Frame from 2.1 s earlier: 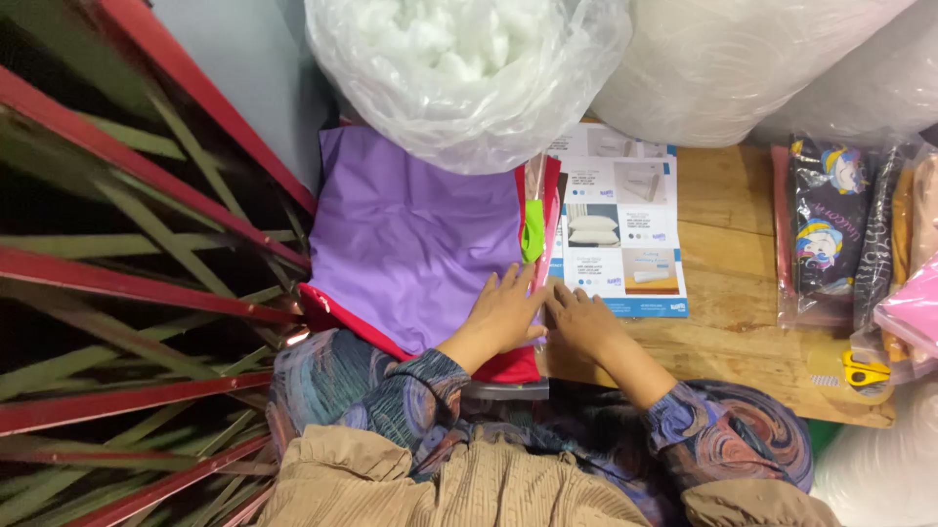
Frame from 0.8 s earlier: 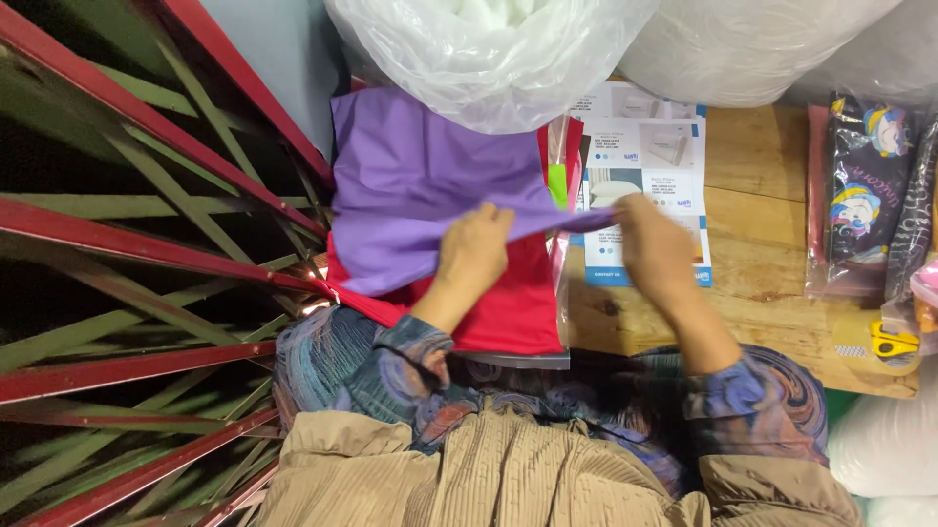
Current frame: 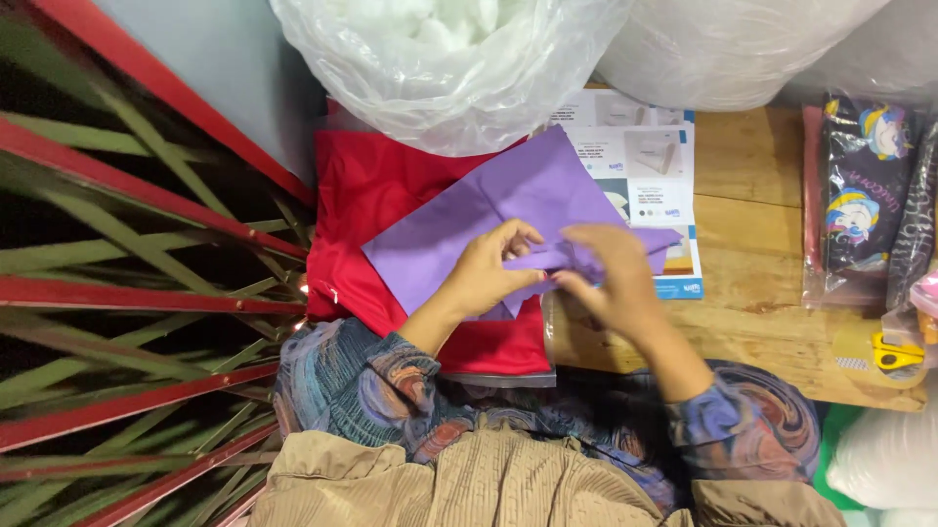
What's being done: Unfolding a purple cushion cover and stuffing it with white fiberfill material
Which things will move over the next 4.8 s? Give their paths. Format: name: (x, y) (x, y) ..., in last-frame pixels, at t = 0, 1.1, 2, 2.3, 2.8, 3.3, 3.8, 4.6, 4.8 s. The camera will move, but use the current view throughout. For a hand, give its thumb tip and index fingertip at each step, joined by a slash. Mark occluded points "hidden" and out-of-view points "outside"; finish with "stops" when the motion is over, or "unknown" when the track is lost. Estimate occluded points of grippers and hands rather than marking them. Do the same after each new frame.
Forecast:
purple cushion cover: (498, 220) (508, 218) (525, 232) (533, 225) (557, 226) (543, 224) (585, 227) (569, 229) (586, 227)
left hand: (541, 279)/(539, 243) (557, 279)/(557, 259) (496, 212)/(489, 201) (424, 174)/(413, 166) (476, 253)/(489, 234) (479, 280)/(501, 274) (495, 225)/(491, 207) (483, 220)/(486, 183) (509, 284)/(507, 262)
right hand: (555, 275)/(566, 234) (570, 272)/(571, 268) (637, 229)/(639, 232) (755, 202)/(756, 209) (771, 198)/(779, 201) (718, 221)/(725, 210) (738, 214)/(735, 214) (681, 213)/(670, 199) (733, 203)/(709, 198)

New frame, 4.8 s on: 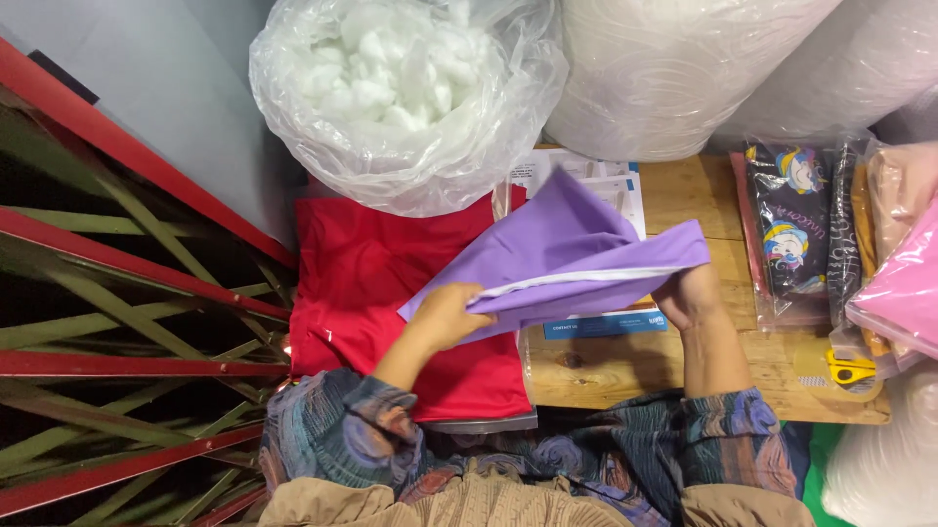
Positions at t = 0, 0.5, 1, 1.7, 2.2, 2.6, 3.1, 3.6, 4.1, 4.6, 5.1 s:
purple cushion cover: (554, 266) (524, 287) (562, 270) (530, 285) (555, 285) (525, 282) (549, 276) (549, 282) (531, 284) (551, 282) (536, 284)
left hand: (487, 324)/(484, 304) (437, 247)/(452, 238) (482, 320)/(475, 279) (444, 259)/(452, 240) (453, 285)/(472, 259) (440, 264)/(449, 240) (431, 279)/(446, 257) (468, 290)/(466, 241) (437, 264)/(445, 243) (446, 296)/(455, 279) (436, 262)/(442, 241)
right hand: (682, 235)/(661, 233) (608, 307)/(610, 304) (660, 240)/(647, 237) (637, 287)/(621, 272) (656, 262)/(651, 245) (646, 284)/(627, 255) (644, 268)/(644, 225) (644, 247)/(637, 241) (609, 306)/(613, 278) (647, 253)/(635, 239) (636, 254)/(624, 254)

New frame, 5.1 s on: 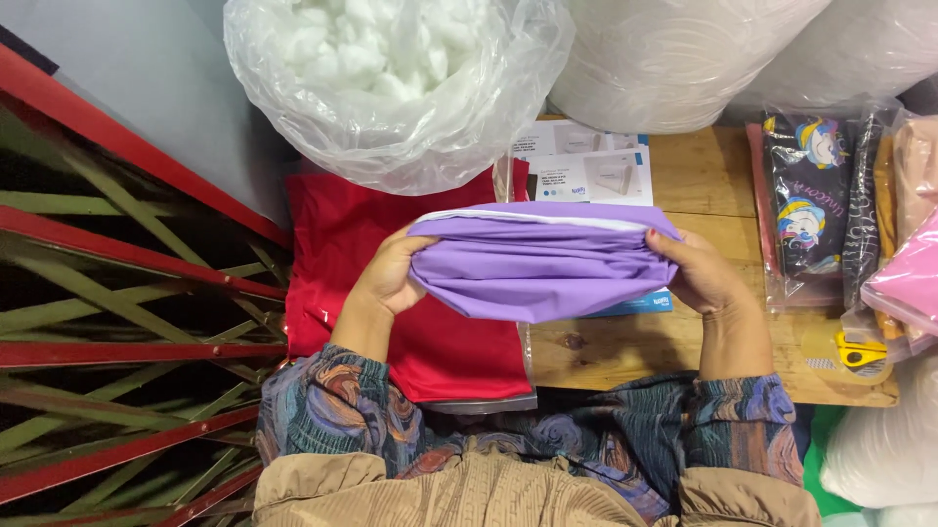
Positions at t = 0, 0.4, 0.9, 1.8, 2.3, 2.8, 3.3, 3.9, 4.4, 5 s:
purple cushion cover: (542, 261) (553, 244) (527, 275) (524, 275) (526, 282) (545, 302) (541, 292) (546, 286) (551, 290) (552, 297)
left hand: (438, 237)/(444, 215) (430, 231)/(440, 191) (441, 284)/(457, 273) (472, 302)/(478, 257) (498, 294)/(489, 298) (497, 343)/(499, 288) (482, 302)/(484, 295) (488, 283)/(487, 274) (527, 299)/(523, 306) (502, 291)/(498, 293)
right hand: (648, 230)/(635, 230) (683, 218)/(659, 211) (610, 265)/(594, 254) (564, 301)/(556, 244) (566, 309)/(563, 314) (598, 327)/(598, 281) (575, 308)/(582, 300) (579, 294)/(575, 251) (599, 315)/(597, 300) (593, 298)/(591, 284)

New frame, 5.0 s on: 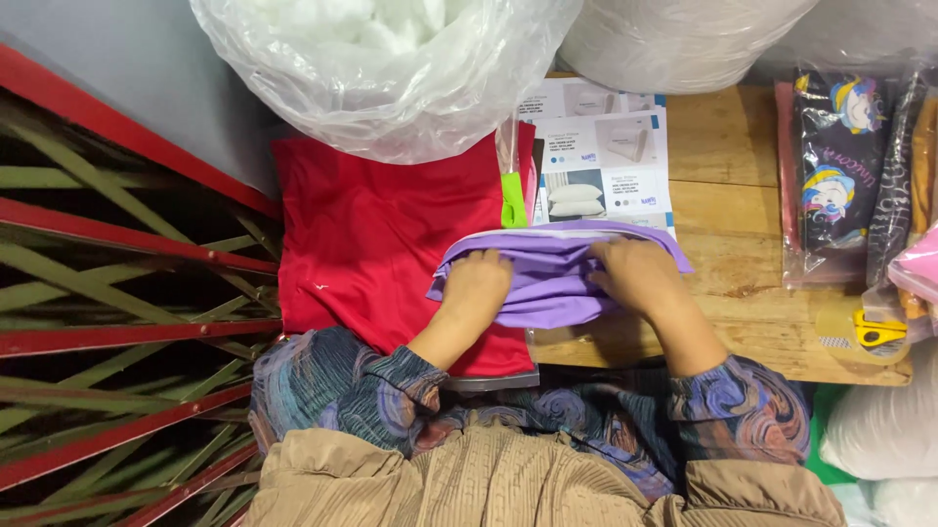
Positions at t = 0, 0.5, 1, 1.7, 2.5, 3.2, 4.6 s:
purple cushion cover: (554, 275) (548, 263) (553, 274) (545, 262) (548, 257) (533, 259) (551, 257)
left hand: (502, 268)/(498, 271) (505, 257)/(505, 262) (513, 271)/(512, 274) (483, 259)/(483, 256) (506, 268)/(497, 242) (594, 212)/(602, 207) (574, 269)/(579, 259)
right hand: (598, 277)/(596, 261) (586, 259)/(580, 237) (583, 275)/(575, 266) (594, 292)/(586, 248) (616, 245)/(635, 209) (627, 218)/(618, 219) (657, 225)/(656, 239)

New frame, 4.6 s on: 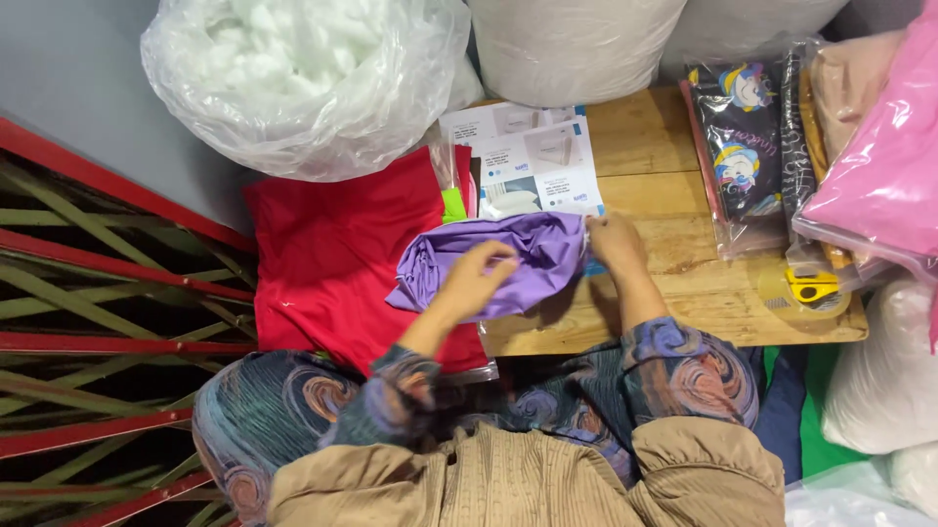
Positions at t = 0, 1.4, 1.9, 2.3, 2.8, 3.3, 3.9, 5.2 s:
purple cushion cover: (495, 263) (506, 266) (494, 270) (502, 274) (501, 282) (500, 276) (496, 278) (489, 277)
left hand: (509, 268)/(514, 260) (430, 264)/(427, 264) (456, 277)/(462, 268) (416, 270)/(418, 257) (443, 275)/(444, 280) (441, 283)/(445, 265) (447, 318)/(438, 257) (445, 292)/(442, 277)
right hand: (588, 221)/(594, 234) (564, 243)/(556, 231) (517, 257)/(515, 251) (545, 293)/(541, 245) (530, 309)/(525, 313) (538, 288)/(529, 241) (532, 304)/(519, 255) (511, 277)/(498, 247)

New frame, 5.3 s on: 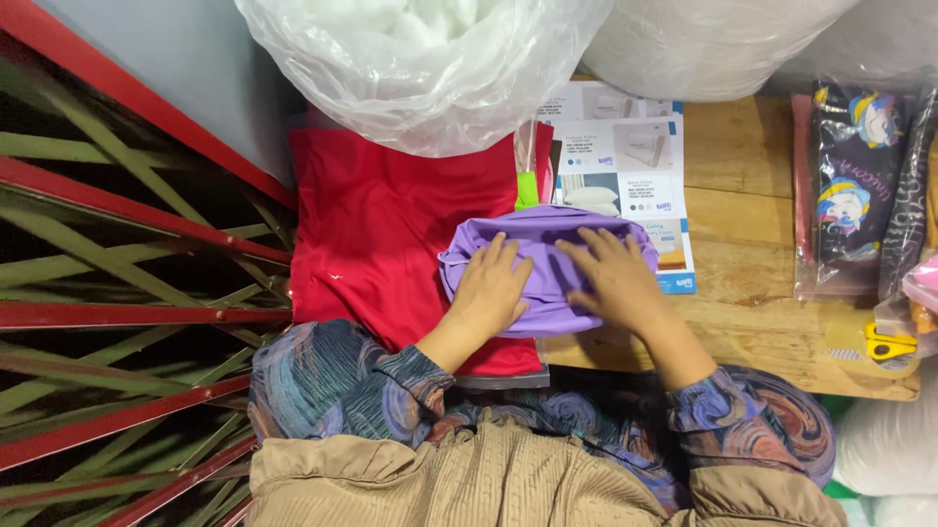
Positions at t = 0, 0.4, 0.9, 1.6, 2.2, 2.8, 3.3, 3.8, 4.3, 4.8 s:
clump of white fiberfill: hidden hidden outside outside (557, 237) (588, 268) (572, 288) (546, 275) stops
left hand: (524, 303)/(527, 258) (534, 246)/(535, 222) (442, 51)/(436, 1) (489, 34)/outside (538, 282)/(538, 265) (506, 270)/(514, 240) (542, 304)/(538, 285) (515, 267)/(508, 261) (509, 256)/(505, 247) (503, 256)/(510, 241)
right hand: (570, 298)/(559, 243) (567, 259)/(564, 219) (435, 5)/outside outside (583, 255)/(581, 238) (652, 268)/(625, 236) (599, 274)/(576, 235) (560, 301)/(556, 241) (592, 262)/(585, 247) (579, 288)/(564, 263)

